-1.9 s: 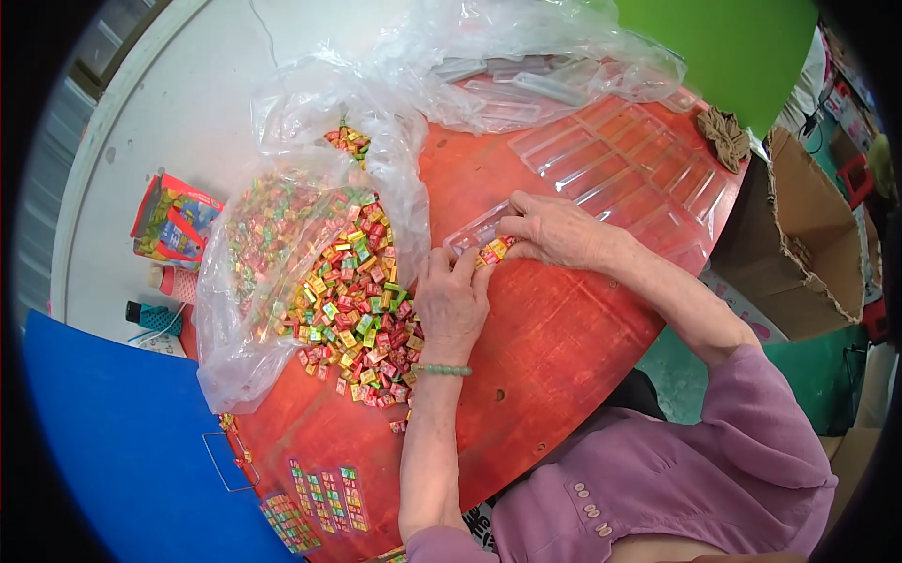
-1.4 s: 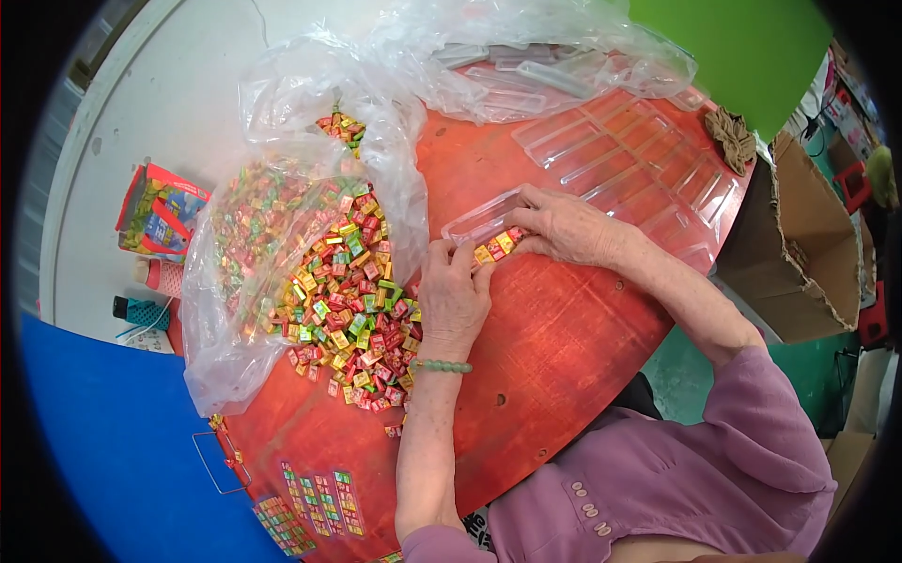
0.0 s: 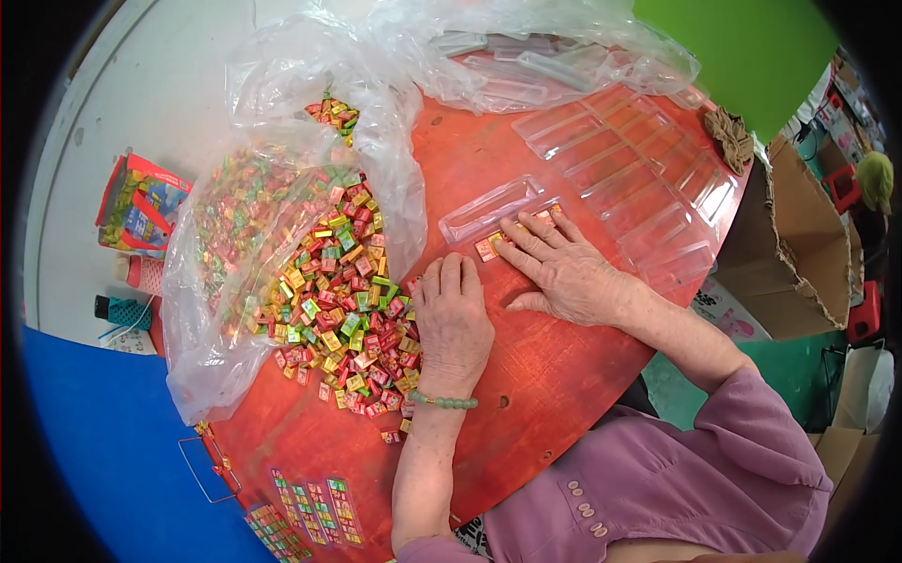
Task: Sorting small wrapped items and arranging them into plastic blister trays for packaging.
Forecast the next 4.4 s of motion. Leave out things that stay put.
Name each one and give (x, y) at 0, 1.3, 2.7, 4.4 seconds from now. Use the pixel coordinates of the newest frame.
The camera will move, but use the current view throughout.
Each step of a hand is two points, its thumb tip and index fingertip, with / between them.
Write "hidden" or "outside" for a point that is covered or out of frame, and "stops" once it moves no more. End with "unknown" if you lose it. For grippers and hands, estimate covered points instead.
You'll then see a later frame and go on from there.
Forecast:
clear blister tray of candies: (519, 232) (536, 353) (365, 513) (365, 513)
left hand: (477, 291)/(468, 258) (543, 391)/(517, 350) (443, 441)/(408, 423) (436, 410)/(418, 382)
right hand: (512, 311)/(499, 237) (562, 400)/(555, 324) (471, 303)/(429, 276) (524, 368)/(513, 340)

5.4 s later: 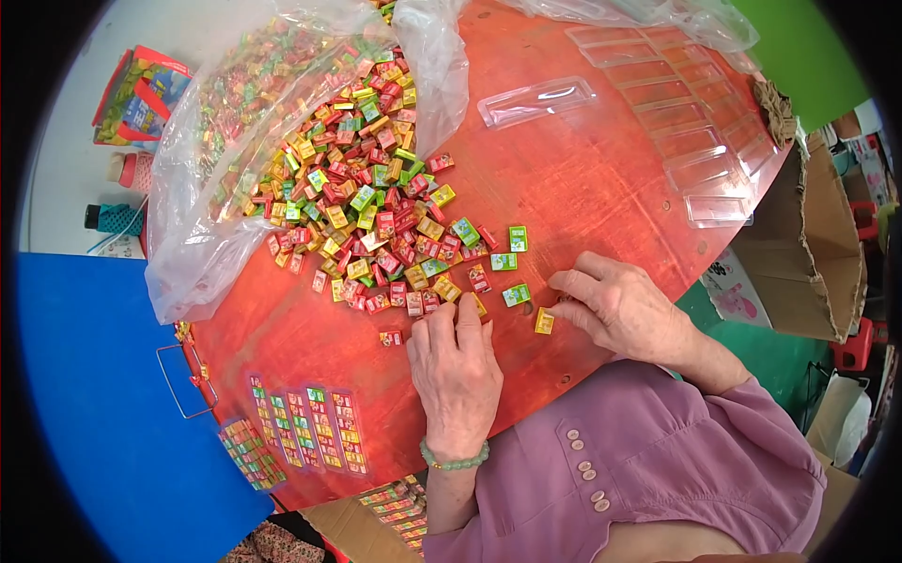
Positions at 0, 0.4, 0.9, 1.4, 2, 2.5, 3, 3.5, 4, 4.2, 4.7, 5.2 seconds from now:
yellow wrapped candy: (544, 321) (544, 321) (534, 326) (529, 350) (529, 347) (529, 344) (529, 344) (532, 341) (528, 343) (524, 347) (494, 353) (500, 349)
green wrapped candy: (516, 296) (516, 296) (516, 296) (516, 296) (516, 296) (513, 299) (555, 313) (561, 327) hidden hidden hidden (531, 331)
red wrapped candy: hidden (564, 314) hidden hidden hidden (544, 334) (544, 334) (547, 333) (541, 340) (537, 340) (525, 340) (514, 340)
yellow wrapped candy: (478, 304) (498, 340) (504, 340) (513, 352) (512, 357) (515, 353) (515, 353) (519, 351) (515, 352) hidden hidden hidden
yellow wrapped candy: hidden (432, 358) (432, 358) (432, 358) (456, 362) (483, 373) (485, 372) (495, 374) hidden hidden hidden hidden
left hand: (482, 327)/(468, 297) (509, 355)/(484, 330) (506, 355)/(491, 326) (511, 373)/(492, 328) (461, 377)/(442, 356) (485, 381)/(471, 351) (500, 385)/(478, 352) (513, 377)/(488, 346) (517, 368)/(503, 338) (515, 367)/(502, 339) (488, 374)/(471, 348) (491, 370)/(476, 344)
right hand: (560, 316)/(556, 286) (567, 344)/(558, 301) (544, 347)/(535, 312) (537, 369)/(517, 333) (530, 371)/(515, 343) (526, 315)/(513, 287) (566, 346)/(555, 301) (560, 352)/(538, 313) (549, 360)/(529, 326) (543, 361)/(526, 331) (518, 361)/(503, 332) (492, 293)/(482, 266)

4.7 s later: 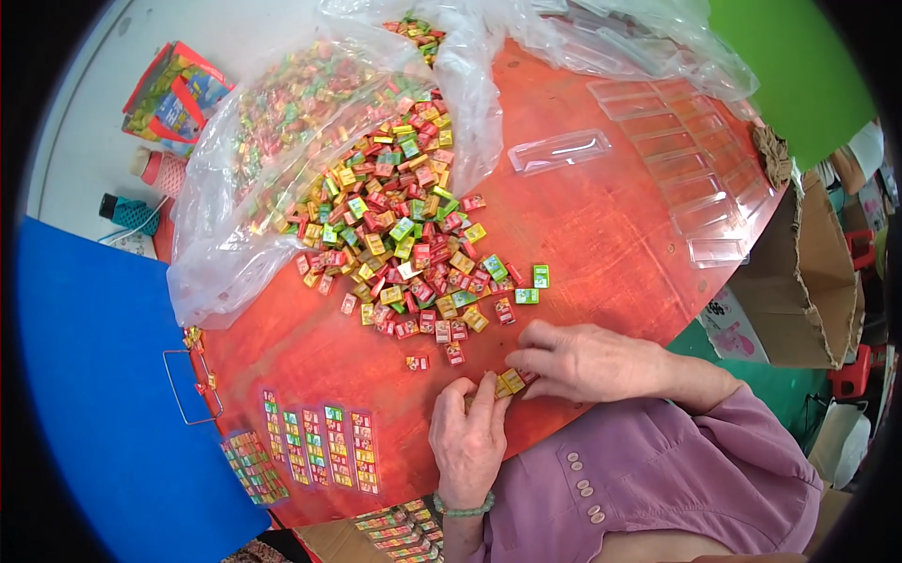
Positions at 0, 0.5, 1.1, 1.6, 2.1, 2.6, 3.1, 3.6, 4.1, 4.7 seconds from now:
green wrapped candy: hidden (547, 361) (547, 362) (547, 363) hidden hidden hidden (585, 147) (582, 145) (580, 141)
left hand: (503, 401)/(490, 375) (507, 397)/(495, 372) (491, 409)/(475, 382) (498, 413)/(473, 376) (506, 399)/(494, 373) (550, 260)/(544, 234) (545, 166)/(537, 148) (540, 167)/(534, 141) (532, 194)/(526, 168) (526, 192)/(524, 168)
right hand: (535, 388)/(522, 361) (513, 324)/(505, 299) (513, 410)/(495, 385) (546, 396)/(522, 348) (528, 393)/(529, 372) (574, 260)/(575, 232) (565, 168)/(562, 146) (577, 166)/(572, 132) (593, 161)/(589, 146) (606, 168)/(589, 133)

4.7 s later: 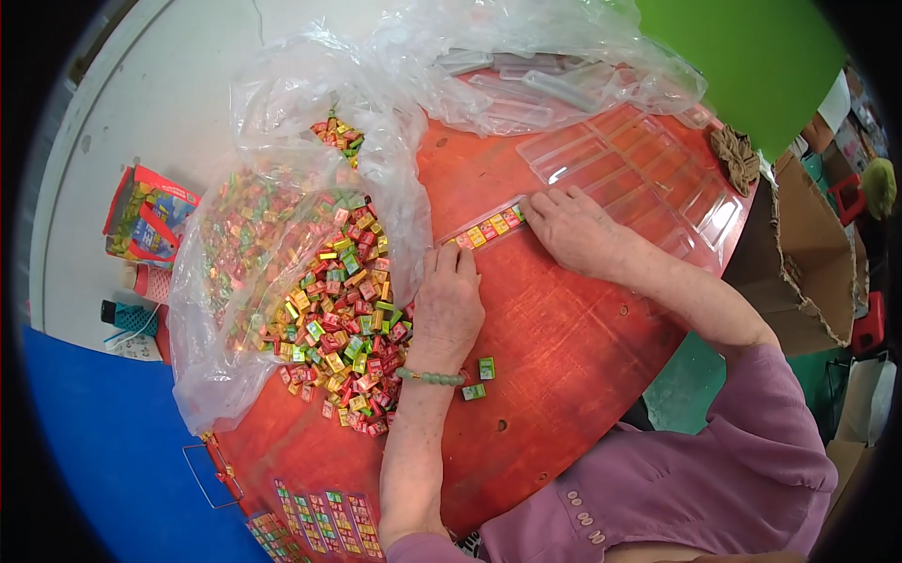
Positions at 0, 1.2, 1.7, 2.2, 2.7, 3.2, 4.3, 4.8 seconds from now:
clear plastic blister tray: (488, 228) (534, 284) (424, 449) (387, 525) (370, 526) (378, 524) (350, 531) (335, 527)
left hand: (470, 279)/(465, 255) (518, 293)/(506, 280) (429, 463)/(395, 440) (410, 532)/(367, 528) (388, 543)/(360, 550) (398, 540)/(362, 547) (363, 549)/(345, 549) (344, 546)/(331, 548)
right hand: (550, 233)/(527, 200) (587, 274)/(558, 258) (446, 399)/(425, 373) (383, 503)/(367, 496) (368, 499)/(351, 485) (375, 497)/(362, 477) (340, 502)/(333, 485) (324, 491)/(320, 476)

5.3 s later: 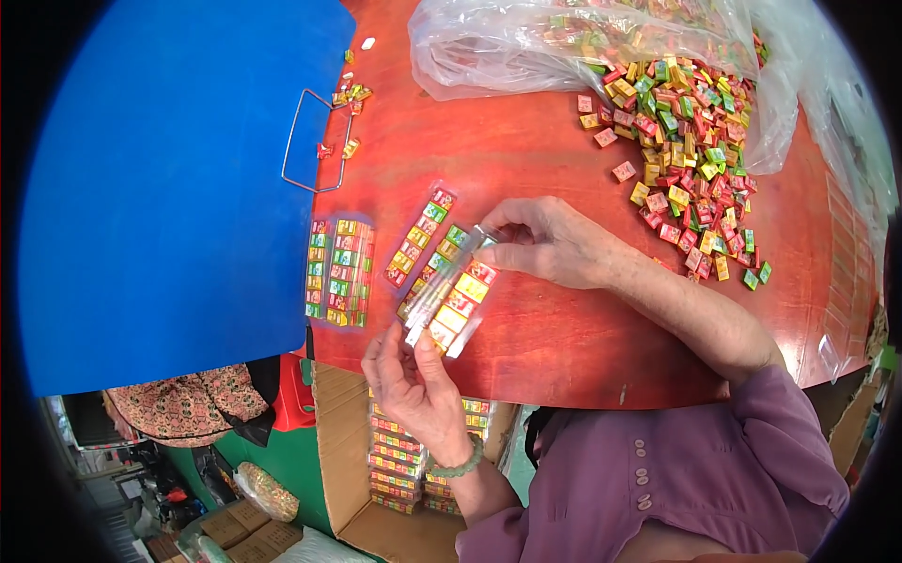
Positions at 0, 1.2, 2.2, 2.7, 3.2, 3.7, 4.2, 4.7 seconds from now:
clear plastic blister tray: (458, 304) (422, 281) (455, 300) (451, 300) (448, 297) (444, 306) (463, 316) (424, 315)
clear blister tray of candies: (434, 267) (444, 292) hidden hidden hidden hidden hidden hidden
left hand: (420, 335)/(393, 321) (373, 308)/(382, 301) (408, 332)/(403, 322) (426, 328)/(385, 305) (458, 332)/(420, 290) (460, 339)/(420, 296) (472, 339)/(426, 299) (440, 340)/(387, 315)
right hand: (482, 261)/(477, 241) (429, 246)/(462, 253) (460, 273)/(485, 258) (461, 282)/(483, 268) (445, 275)/(484, 264) (432, 283)/(482, 273) (451, 294)/(475, 270) (464, 237)/(450, 229)

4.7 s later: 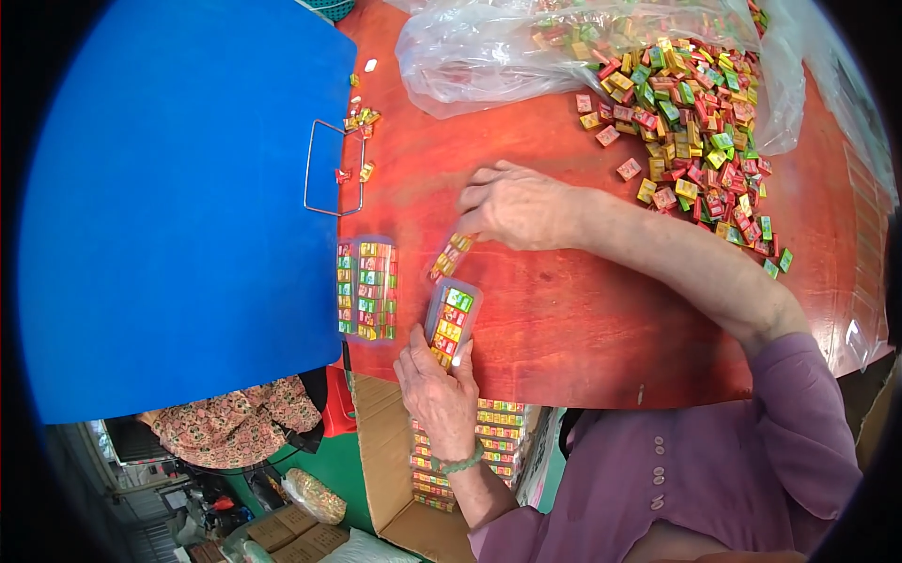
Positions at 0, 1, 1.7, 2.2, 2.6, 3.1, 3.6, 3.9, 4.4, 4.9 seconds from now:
clear plastic blister tray: (451, 322) (434, 287) (425, 301) (428, 295) (430, 295) (425, 299) (411, 294) (407, 295) (396, 298) (392, 301)
clear blister tray of candies: (455, 249) (500, 280) (500, 280) (500, 280) (500, 280) (500, 280) (500, 280) (500, 280) (500, 280) (497, 259)
left hand: (468, 345)/(416, 325) (462, 302)/(397, 286) (466, 338)/(392, 339) (450, 342)/(386, 350) (443, 342)/(394, 346) (449, 333)/(379, 354) (430, 326)/(369, 344) (419, 329)/(356, 344) (406, 330)/(349, 342) (517, 298)/(495, 264)
right hand: (485, 245)/(471, 239) (471, 270)/(413, 247) (456, 262)/(424, 256) (470, 288)/(424, 249) (460, 292)/(425, 248) (455, 292)/(423, 250) (445, 289)/(418, 249) (442, 287)/(422, 247) (431, 279)/(417, 253) (627, 248)/(615, 208)

